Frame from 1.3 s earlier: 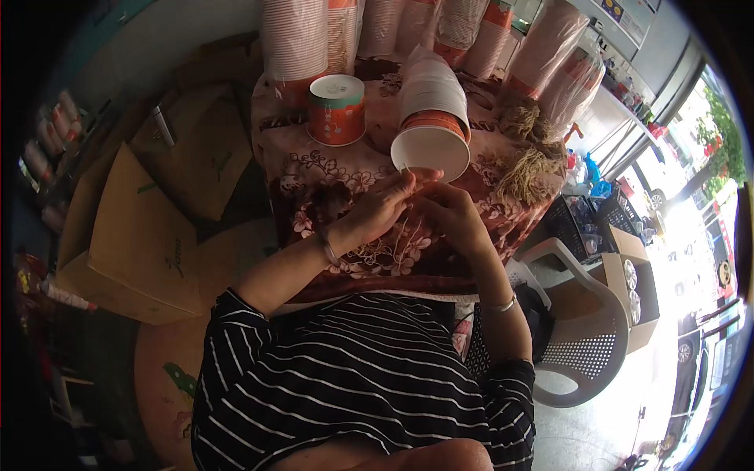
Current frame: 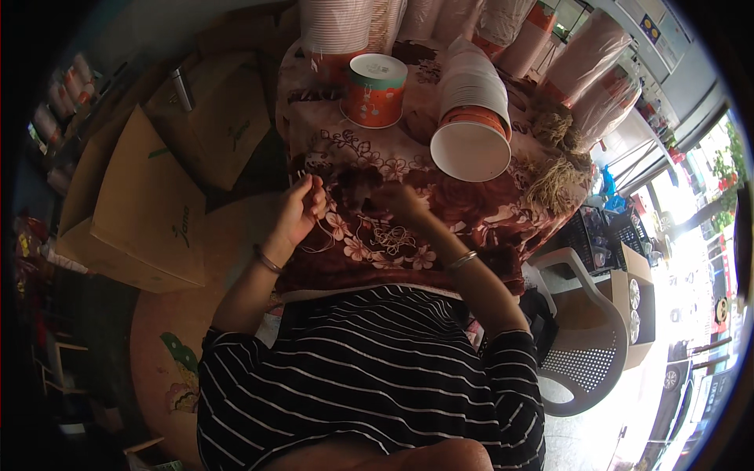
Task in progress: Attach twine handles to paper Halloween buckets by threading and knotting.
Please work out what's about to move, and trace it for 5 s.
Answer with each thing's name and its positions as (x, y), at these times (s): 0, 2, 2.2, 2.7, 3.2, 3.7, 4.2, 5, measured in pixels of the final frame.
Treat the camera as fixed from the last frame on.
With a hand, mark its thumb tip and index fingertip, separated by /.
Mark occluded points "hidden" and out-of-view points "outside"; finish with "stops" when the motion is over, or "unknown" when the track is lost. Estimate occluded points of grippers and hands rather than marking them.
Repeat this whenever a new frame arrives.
bunch of twine strands: (353, 233) (375, 242) (376, 243) (363, 245) (355, 247) (357, 242) (354, 244) (326, 209)
left hand: (310, 174)/(319, 183) (345, 222)/(357, 232) (346, 224)/(355, 237) (323, 218)/(334, 230) (314, 211)/(327, 225) (346, 220)/(346, 230) (353, 227)/(357, 233) (290, 176)/(304, 178)
right hand: (374, 198)/(374, 199) (373, 275)/(375, 273) (384, 270)/(390, 267) (400, 268)/(404, 268) (395, 252)/(394, 250) (369, 229)/(372, 228) (356, 229)/(357, 226) (402, 236)/(401, 233)

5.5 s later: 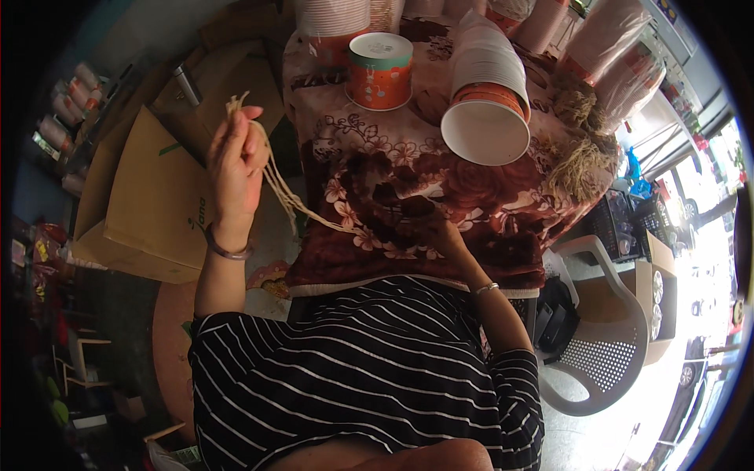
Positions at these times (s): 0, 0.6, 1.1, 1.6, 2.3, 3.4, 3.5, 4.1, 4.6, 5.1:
bunch of twine strands: (278, 183) (330, 155) (426, 136) (570, 170) (594, 190) (585, 156) (576, 158) (579, 165) (579, 165) hidden
left hand: (238, 116)/(261, 110) (304, 72)/(336, 74) outside (635, 27)/(632, 57) (624, 118)/(621, 131) (569, 164)/(563, 177) (552, 175)/(546, 188) (476, 265)/(484, 255) (586, 303)/(584, 337) (588, 428)/(618, 388)
right hand: (423, 230)/(423, 226) (365, 198)/(364, 198) (402, 202)/(402, 206) (526, 163)/(529, 149) (604, 134)/(605, 129) (614, 112)/(606, 113) (619, 121)/(614, 123) (591, 126)/(602, 118) (594, 101)/(597, 104) (461, 224)/(460, 219)

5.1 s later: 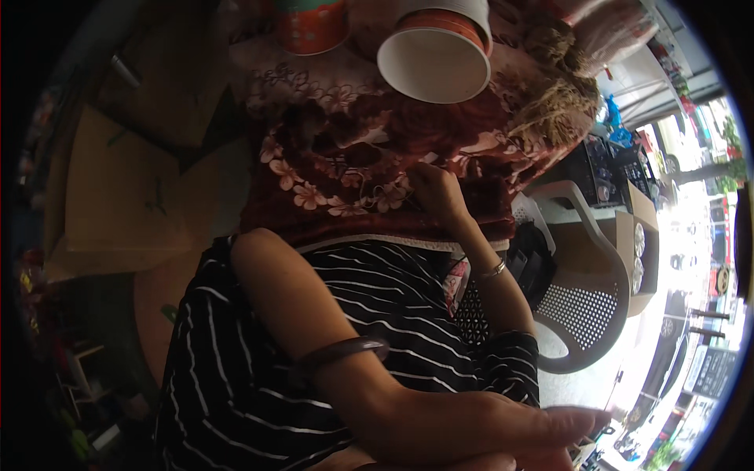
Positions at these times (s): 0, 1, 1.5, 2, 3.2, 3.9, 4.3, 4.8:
single twine strand: hidden (356, 185) (357, 185) (366, 184) (359, 191) (465, 180) (483, 144) (463, 115)
left hand: outside/(585, 432) (348, 165)/(351, 175) (346, 159)/(354, 190) (360, 169)/(347, 192) (359, 187)/(360, 186) (374, 233)/(379, 226) (409, 163)/(411, 155) (445, 106)/(448, 96)
right hand: (414, 173)/(414, 167) (368, 196)/(371, 196) (372, 192)/(373, 192) (371, 193)/(373, 191) (365, 193)/(367, 189) (470, 182)/(467, 181) (492, 135)/(490, 132) (479, 107)/(471, 104)

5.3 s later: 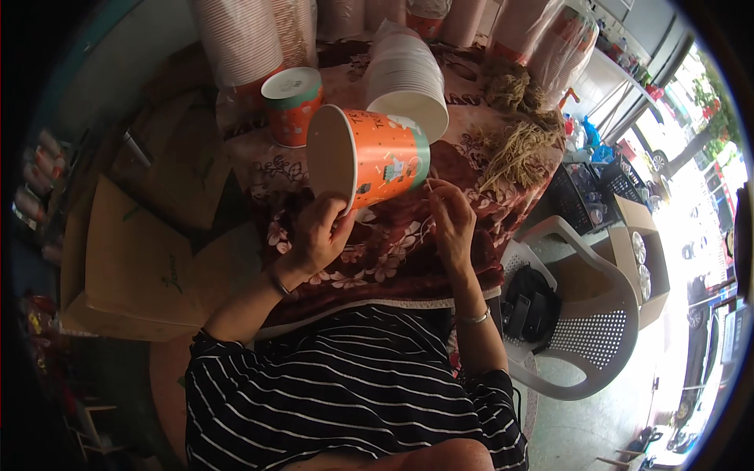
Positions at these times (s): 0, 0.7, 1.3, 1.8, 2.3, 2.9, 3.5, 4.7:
orange Halloween paper bucket: (366, 157) (330, 256) (329, 259) (332, 260) (333, 258) (340, 251) (345, 279) (353, 282)
single twine strand: (424, 218) (435, 186) (487, 141) hidden hidden hidden hidden hidden
twine handle strand: hidden hidden hidden hidden (594, 9) (466, 162) (355, 289) (373, 285)
left hand: (354, 210)/(347, 206) (333, 296)/(332, 290) (344, 304)/(344, 296) (346, 305)/(346, 298) (347, 301)/(346, 293) (357, 280)/(357, 264) (325, 284)/(323, 268) (334, 303)/(335, 290)
right hand: (437, 194)/(433, 189) (455, 166)/(453, 162) (520, 64)/(518, 60) (510, 74)/(510, 71) (597, 39)/(579, 25) (356, 250)/(354, 244) (363, 301)/(364, 295) (377, 293)/(385, 293)

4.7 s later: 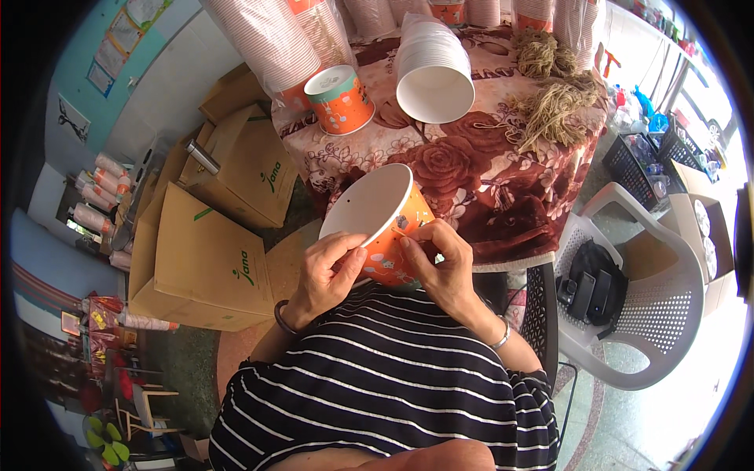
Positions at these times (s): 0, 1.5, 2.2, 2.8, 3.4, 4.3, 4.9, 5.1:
orange Halloween paper bucket: (379, 227) (382, 260) (387, 255) (389, 253) (395, 252) stops
twine handle strand: (402, 233) (404, 231) (403, 211) (417, 207) (427, 203) (421, 209) stops
left hand: (364, 248)/(366, 238) (395, 239)/(407, 241) (409, 221)/(415, 187) (410, 213)/(414, 211) (413, 211)/(421, 216) (409, 197)/(413, 192) (414, 208)/(424, 190) (421, 207)/(426, 192)
right hand: (407, 241)/(414, 240) (404, 242)/(411, 226) (407, 214)/(402, 215) (430, 213)/(424, 194) (437, 190)/(438, 180) (440, 223)/(438, 217) (417, 204)/(423, 205) (423, 200)/(427, 202)

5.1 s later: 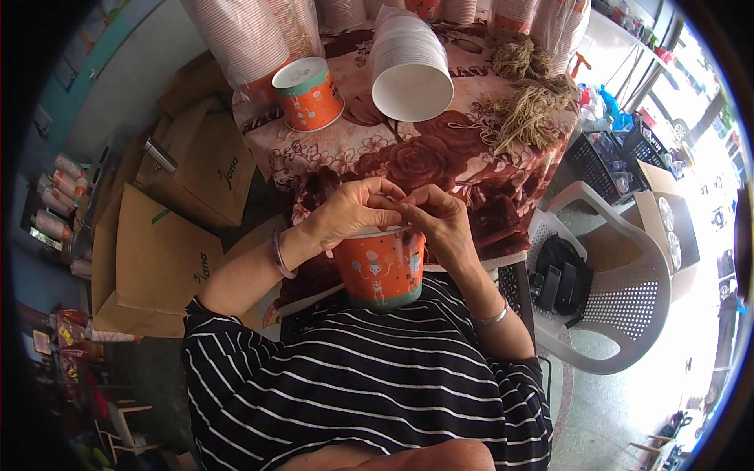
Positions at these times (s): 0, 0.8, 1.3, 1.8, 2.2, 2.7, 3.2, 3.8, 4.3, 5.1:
twine handle strand: (402, 210) (401, 210) (398, 216) (398, 219) (397, 216) (397, 216) (389, 222) (391, 225) (400, 196) (383, 204)
left hand: (405, 214)/(406, 196) (404, 211)/(406, 198) (399, 210)/(401, 202) (400, 213)/(401, 207) (395, 212)/(398, 207) (397, 211)/(397, 206) (391, 211)/(389, 208) (398, 214)/(399, 212) (388, 199)/(391, 191) (365, 199)/(361, 192)
right hand: (405, 206)/(409, 208) (411, 201)/(407, 204) (405, 214)/(410, 219) (401, 218)/(401, 219) (406, 210)/(407, 212) (407, 210)/(408, 210) (396, 236)/(399, 226) (402, 221)/(406, 222) (410, 195)/(414, 193) (410, 221)/(407, 226)

